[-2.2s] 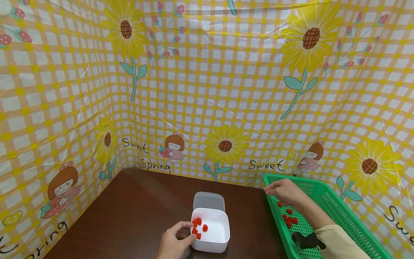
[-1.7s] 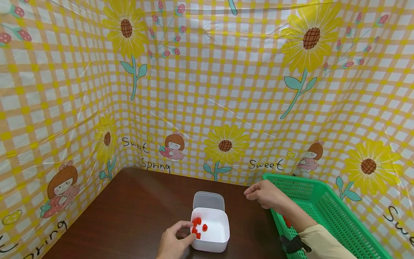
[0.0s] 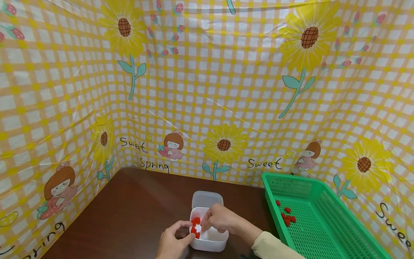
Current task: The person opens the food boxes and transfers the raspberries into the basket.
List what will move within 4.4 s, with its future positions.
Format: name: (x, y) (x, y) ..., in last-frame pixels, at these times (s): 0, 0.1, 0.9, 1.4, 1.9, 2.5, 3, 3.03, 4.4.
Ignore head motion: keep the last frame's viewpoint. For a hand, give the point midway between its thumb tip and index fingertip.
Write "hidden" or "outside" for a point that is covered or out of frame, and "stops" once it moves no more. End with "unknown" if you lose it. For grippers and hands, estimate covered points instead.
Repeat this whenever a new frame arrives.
red raspberry: (197, 235) (197, 235) (197, 235) (197, 235) (197, 235) (204, 218) (222, 198) (224, 197) (284, 194)
right hand: (214, 227) (212, 228) (210, 235) (210, 236) (210, 233) (216, 217) (233, 197) (235, 196) (299, 193)

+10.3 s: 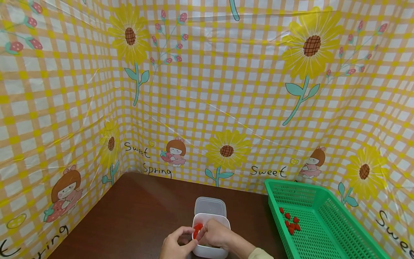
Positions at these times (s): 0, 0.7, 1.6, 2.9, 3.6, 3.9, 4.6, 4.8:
red raspberry: hidden hidden hidden (204, 227) (234, 202) (249, 196) (281, 200) (288, 202)
right hand: (209, 241) (209, 242) (208, 242) (216, 226) (244, 200) (258, 195) (289, 197) (295, 202)

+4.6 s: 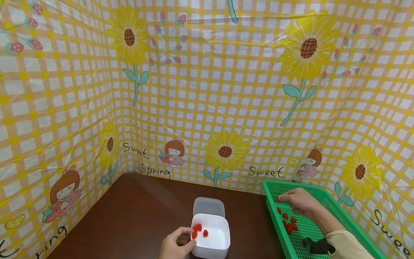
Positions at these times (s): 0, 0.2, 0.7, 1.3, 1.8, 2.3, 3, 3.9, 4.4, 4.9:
red raspberry: (278, 201) (285, 203) (299, 214) (304, 215) stops
right hand: (286, 197) (293, 202) (312, 209) (315, 212) (299, 206) (277, 197) (249, 204) (227, 218) (218, 228) (213, 240)

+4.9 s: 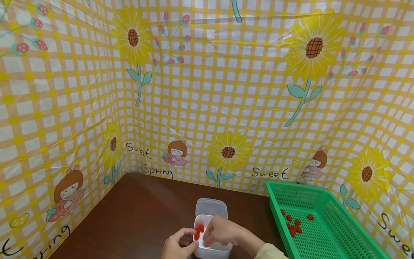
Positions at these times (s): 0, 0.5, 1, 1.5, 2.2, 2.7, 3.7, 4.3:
red raspberry: hidden hidden hidden hidden (200, 229) (214, 214) (261, 196) (288, 203)
right hand: (215, 242) (215, 245) (210, 244) (209, 243) (213, 230) (225, 212) (272, 194) (299, 202)

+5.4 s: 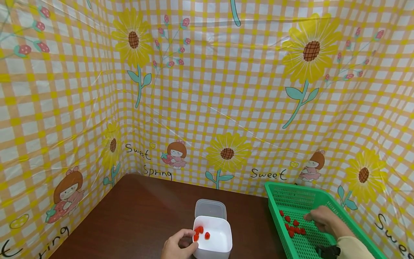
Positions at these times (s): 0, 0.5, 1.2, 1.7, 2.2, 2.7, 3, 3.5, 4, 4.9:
right hand: (316, 214) (294, 203) (266, 198) (248, 204) (233, 214) (219, 225) (214, 231) (211, 236) (210, 239) (209, 241)

